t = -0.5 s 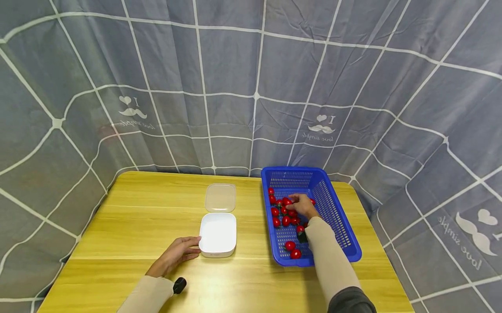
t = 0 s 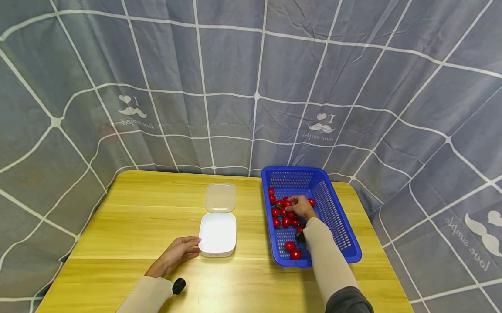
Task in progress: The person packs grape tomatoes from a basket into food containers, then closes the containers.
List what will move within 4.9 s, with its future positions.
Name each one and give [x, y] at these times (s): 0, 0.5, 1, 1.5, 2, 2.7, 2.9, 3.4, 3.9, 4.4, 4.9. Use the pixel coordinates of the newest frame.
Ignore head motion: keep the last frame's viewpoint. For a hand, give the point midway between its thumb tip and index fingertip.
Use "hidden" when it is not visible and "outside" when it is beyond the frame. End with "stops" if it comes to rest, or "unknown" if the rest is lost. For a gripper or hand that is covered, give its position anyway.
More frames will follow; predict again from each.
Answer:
red grape tomato: [287, 203] [288, 204] [287, 195] [280, 193] [261, 200] [229, 219] [223, 225] [213, 235] [208, 243] [209, 249] [209, 249]
right hand: [285, 206] [285, 205] [283, 198] [277, 196] [257, 202] [225, 221] [219, 227] [208, 239] [203, 245] [207, 239] [230, 217]

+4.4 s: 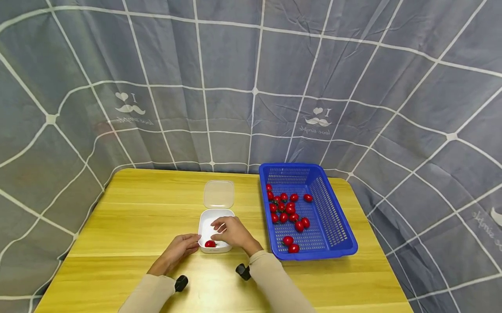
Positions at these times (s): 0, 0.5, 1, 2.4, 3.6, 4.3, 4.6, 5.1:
red grape tomato: [288, 241] [288, 241] [288, 241] [288, 241] [282, 249] [282, 232] [281, 221] [274, 211]
right hand: [208, 234] [231, 211] [258, 208] [283, 237] [278, 250] [279, 234] [278, 223] [269, 210]

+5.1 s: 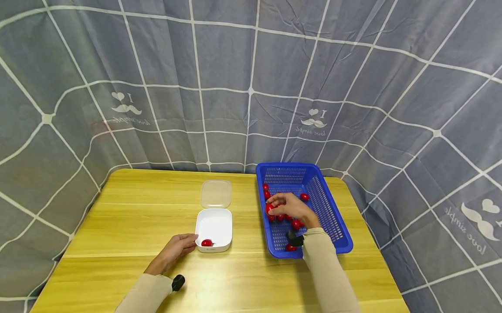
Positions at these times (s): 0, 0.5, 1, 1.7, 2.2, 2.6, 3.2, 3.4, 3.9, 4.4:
red grape tomato: [271, 210] [254, 206] [237, 209] [215, 221] [208, 225] [204, 232] stops
right hand: [266, 209] [251, 207] [233, 209] [210, 221] [204, 226] [205, 228] [224, 213] [234, 209] [254, 206] [273, 213]

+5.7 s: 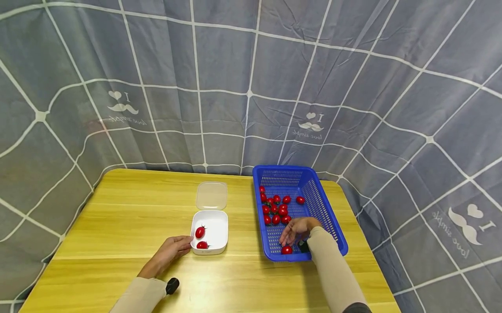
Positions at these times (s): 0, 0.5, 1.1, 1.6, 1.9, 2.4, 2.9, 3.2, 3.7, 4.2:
red grape tomato: [286, 250] [287, 250] [283, 244] [278, 227] [276, 222] [262, 214] [236, 215] [223, 218] [212, 220] [203, 221]
right hand: [283, 244] [282, 249] [278, 244] [274, 226] [271, 220] [259, 211] [233, 213] [221, 216] [207, 218] [199, 220]

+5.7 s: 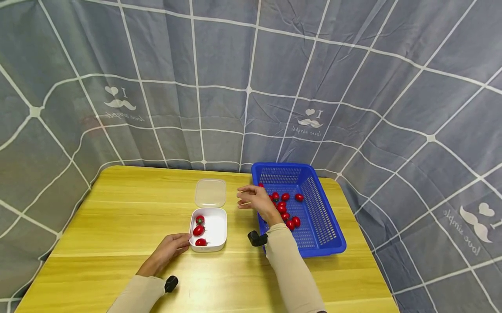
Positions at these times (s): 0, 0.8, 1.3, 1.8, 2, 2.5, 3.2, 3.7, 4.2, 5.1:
red grape tomato: [282, 210] [282, 210] [282, 210] [281, 212] [280, 213] [280, 213] [275, 203] [271, 197] [254, 199] [221, 217]
right hand: [235, 193] [269, 194] [278, 202] [277, 215] [277, 217] [276, 215] [273, 203] [267, 196] [251, 199] [217, 217]

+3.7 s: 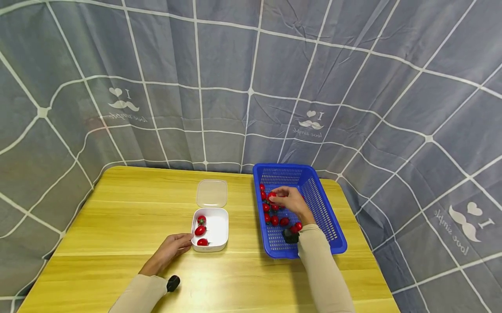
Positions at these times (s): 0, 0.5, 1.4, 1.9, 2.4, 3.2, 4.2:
red grape tomato: [272, 197] [256, 198] [223, 216] [215, 228] [212, 234] [219, 225] [218, 232]
right hand: [269, 196] [253, 199] [219, 217] [210, 229] [207, 237] [215, 227] [261, 202]

